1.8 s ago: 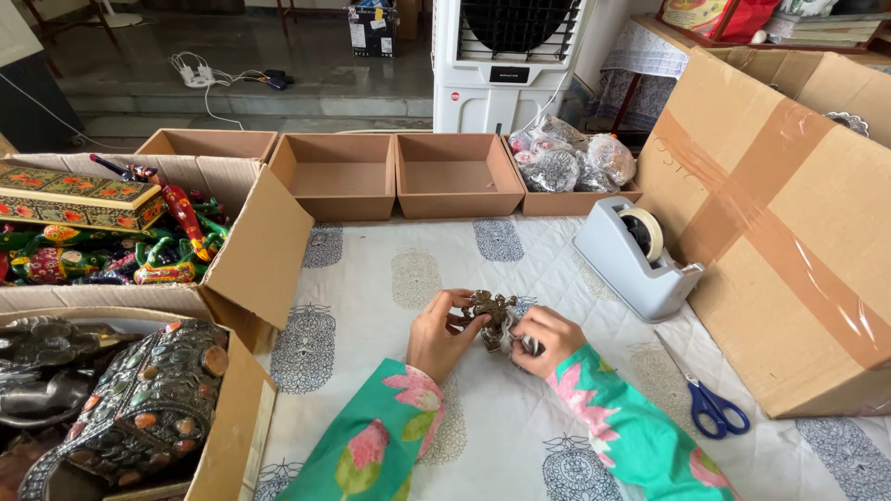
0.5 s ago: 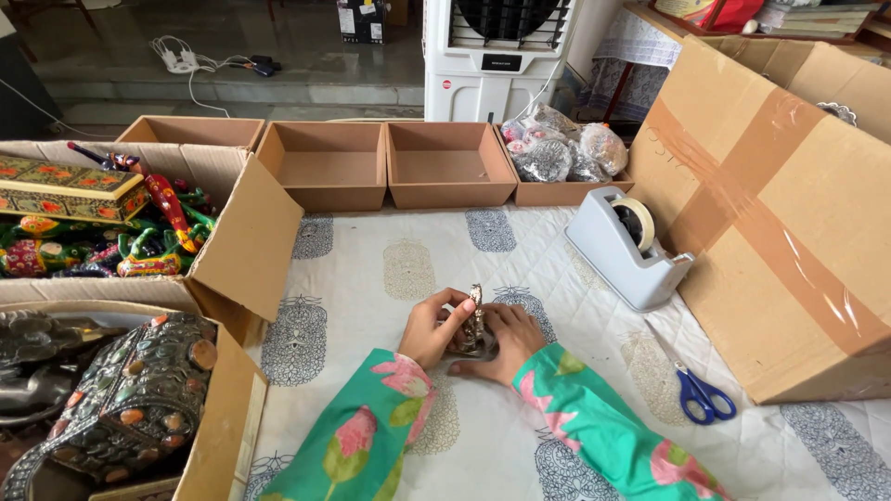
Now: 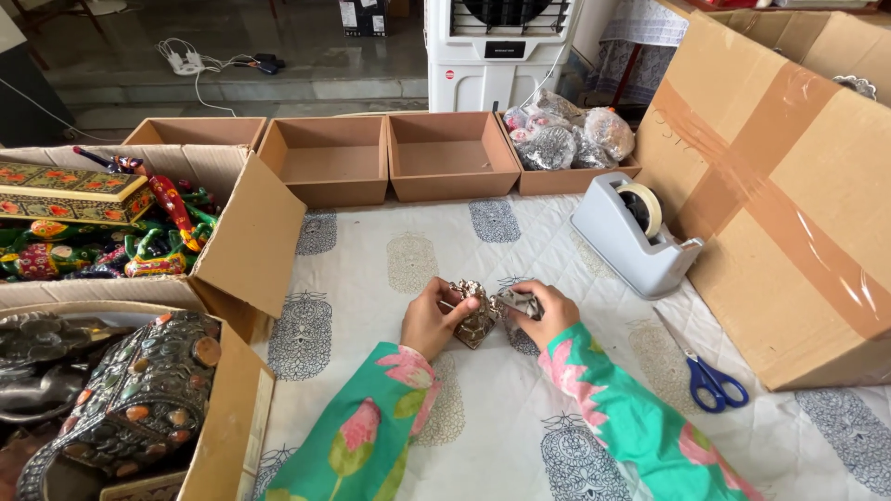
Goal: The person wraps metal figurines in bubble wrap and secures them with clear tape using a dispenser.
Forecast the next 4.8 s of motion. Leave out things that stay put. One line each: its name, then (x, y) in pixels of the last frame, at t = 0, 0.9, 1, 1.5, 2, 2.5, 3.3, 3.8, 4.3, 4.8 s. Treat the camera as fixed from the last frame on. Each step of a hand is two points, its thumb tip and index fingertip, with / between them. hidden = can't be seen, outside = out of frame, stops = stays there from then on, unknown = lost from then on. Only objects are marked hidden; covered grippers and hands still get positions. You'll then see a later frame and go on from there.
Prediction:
small metal deity figurine: (473, 312) (479, 314) (478, 314) (480, 316) (483, 316) (480, 310) (489, 301) (490, 287) (488, 288) (470, 305)
small grey-white cloth: (519, 302) (506, 337) (500, 344) (526, 329) (523, 340) (516, 332) (504, 322) (522, 299) (506, 318) (507, 322)
left hand: (478, 302)/(455, 298) (490, 307)/(472, 296) (489, 306)/(470, 296) (488, 307)/(477, 292) (488, 310)/(478, 293) (483, 302)/(472, 286) (481, 308)/(485, 283) (474, 295)/(480, 279) (494, 317)/(474, 262) (481, 300)/(459, 283)
right hand: (509, 311)/(515, 289) (516, 350)/(502, 340) (510, 356)/(493, 347) (527, 333)/(510, 328) (530, 336)/(518, 338) (516, 339)/(506, 334) (483, 336)/(497, 313) (526, 307)/(522, 290) (492, 322)/(500, 298) (494, 333)/(496, 316)

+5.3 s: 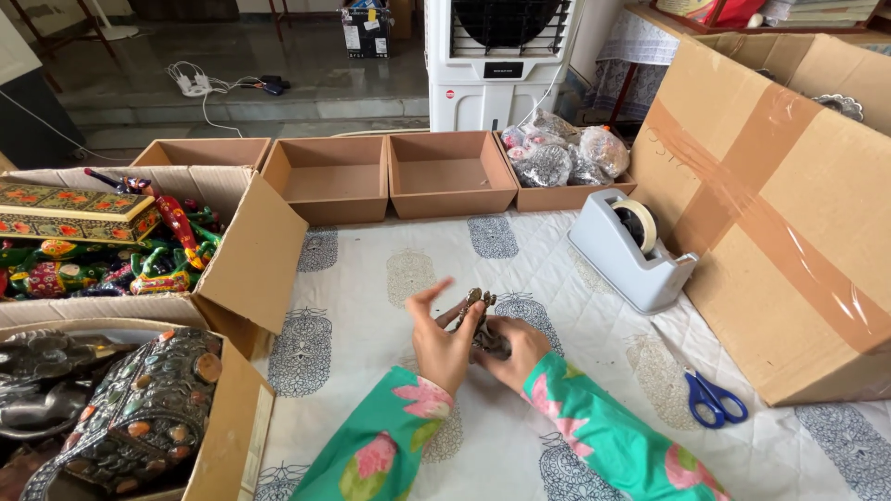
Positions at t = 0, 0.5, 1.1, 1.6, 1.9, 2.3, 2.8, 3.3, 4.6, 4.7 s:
small metal deity figurine: (479, 315) (490, 332) (478, 318) (483, 312) (481, 318) (482, 310) (494, 308) (481, 347) (497, 317) (497, 317)
small grey-white cloth: (493, 344) (513, 342) (517, 314) (485, 346) (525, 299) (486, 333) (520, 285) (505, 336) (579, 293) (579, 293)
left hand: (480, 305)/(444, 285) (489, 315)/(494, 295) (483, 316)/(463, 306) (485, 315)/(470, 302) (487, 324)/(476, 296) (492, 351)/(476, 302) (504, 348)/(489, 300) (475, 317)/(476, 325) (474, 319)/(475, 309) (473, 320)/(472, 311)
right hand: (473, 355)/(484, 322) (492, 363)/(495, 327) (509, 319)/(512, 304) (494, 365)/(490, 357) (519, 315)/(506, 300) (502, 345)/(489, 339) (535, 305)/(518, 295) (522, 336)/(512, 338) (538, 298)/(526, 286) (561, 284)/(544, 278)

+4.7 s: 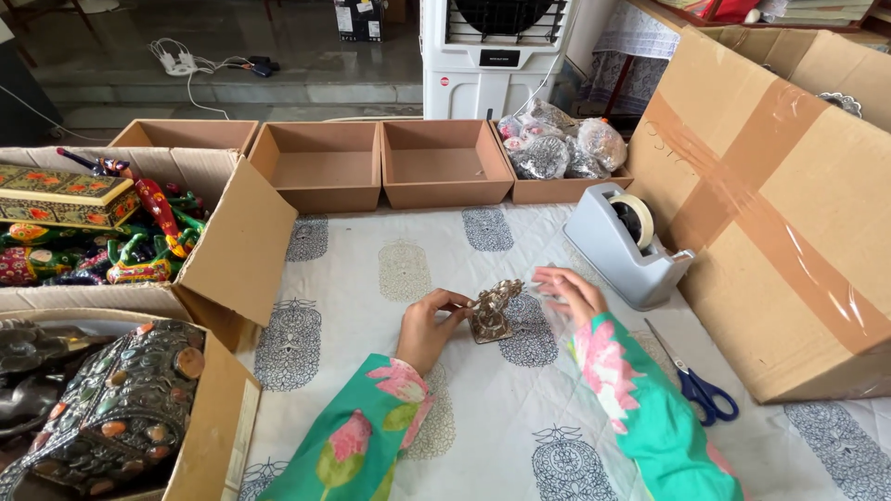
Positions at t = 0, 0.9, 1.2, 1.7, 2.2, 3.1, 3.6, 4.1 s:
small metal deity figurine: (491, 310) (492, 306) (496, 307) (512, 303) (523, 326) stops
left hand: (467, 313)/(466, 304) (486, 339)/(463, 280) (487, 342)/(467, 285) (505, 340)/(484, 280) (505, 343)/(482, 293) (520, 370)/(496, 321) (513, 362)/(488, 318) (510, 355)/(487, 312)
right hand: (557, 278)/(540, 272) (502, 324)/(509, 301) (501, 344)/(513, 307) (513, 338)/(525, 303) (590, 462)/(587, 394) outside outside outside

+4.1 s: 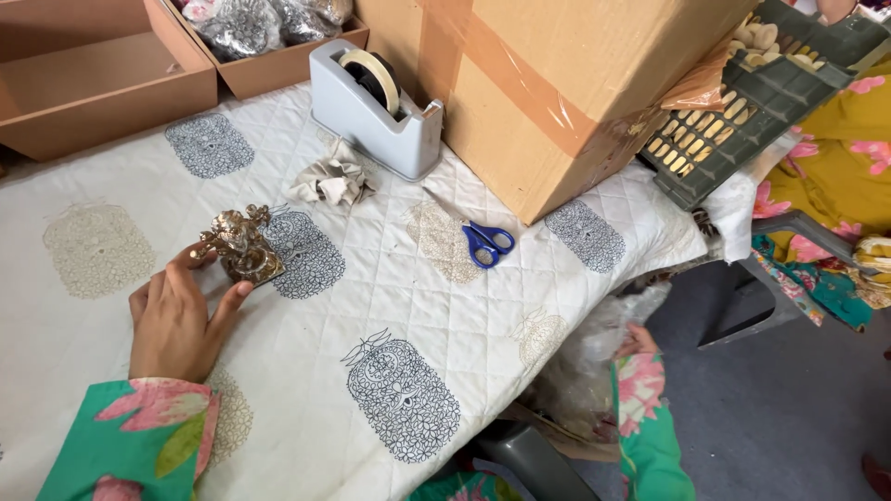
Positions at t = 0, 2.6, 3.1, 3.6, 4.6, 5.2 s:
clear bubble wrap piece: (607, 334) (251, 205) (167, 180) (22, 85) (33, 164) (106, 159)
left hand: (249, 288)/(198, 252) (221, 258)/(195, 229) (31, 169)/(20, 153) (32, 174)/outside outside outside

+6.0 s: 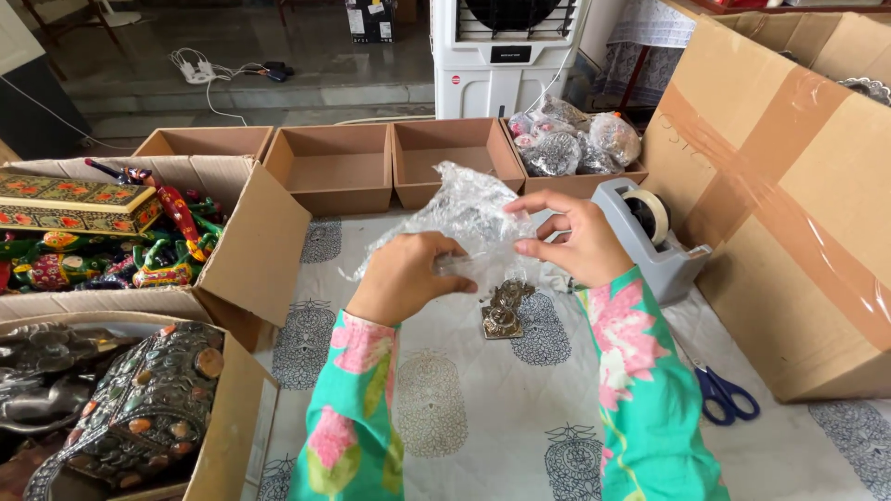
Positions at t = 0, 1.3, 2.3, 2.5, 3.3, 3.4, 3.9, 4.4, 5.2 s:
clear bubble wrap piece: (459, 223) (460, 241) (495, 259) (500, 258) (511, 255) (501, 261) (489, 245) (498, 238) (512, 268)
left hand: (475, 291)/(458, 257) (443, 233)/(460, 211) (470, 232)/(460, 210) (454, 211)/(433, 207) (421, 213)/(406, 191) (431, 217)/(419, 194) (473, 236)/(471, 237) (433, 209)/(441, 211) (465, 255)/(465, 205)
right hand: (518, 251)/(512, 210) (511, 266)/(491, 202) (522, 238)/(528, 236) (520, 235)/(526, 235) (599, 186)/(618, 152) (572, 189)/(606, 141) (508, 223)/(514, 207) (591, 185)/(601, 190) (543, 247)/(528, 249)

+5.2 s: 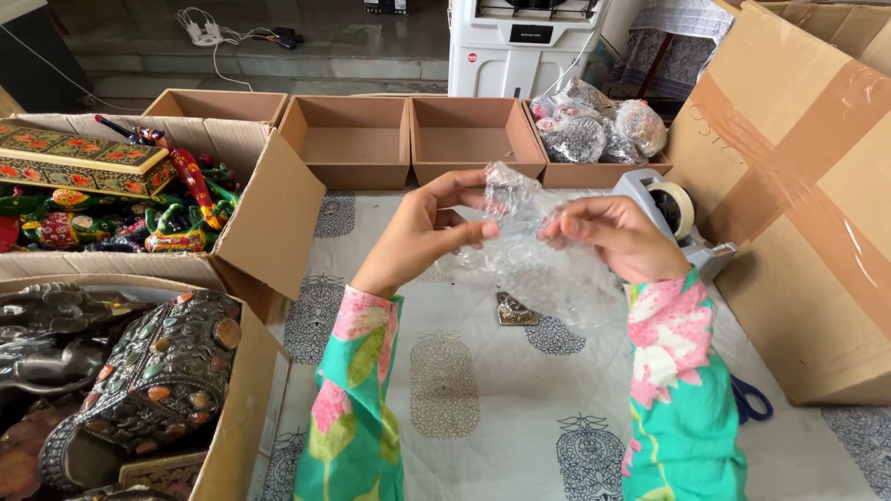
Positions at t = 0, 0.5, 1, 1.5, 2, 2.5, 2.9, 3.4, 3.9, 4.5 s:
clear bubble wrap piece: (539, 248) (552, 242) (549, 240) (542, 261) (543, 273) (553, 273) stops
left hand: (493, 232)/(494, 179) (505, 255)/(503, 179) (501, 220)/(500, 202) (503, 223)/(505, 213) (517, 231)/(512, 226) (518, 245)/(534, 230) (539, 234)/(547, 211) (520, 238)/(536, 221) (519, 239)/(535, 227) (540, 243)/(530, 233)
right hand: (571, 228)/(554, 230) (583, 209)/(573, 201) (584, 203)/(576, 196) (567, 212)/(555, 204) (548, 222)/(536, 215) (571, 194)/(561, 188) (573, 201)/(556, 199) (564, 205)/(546, 203) (556, 205)/(543, 203) (559, 199)/(550, 195)

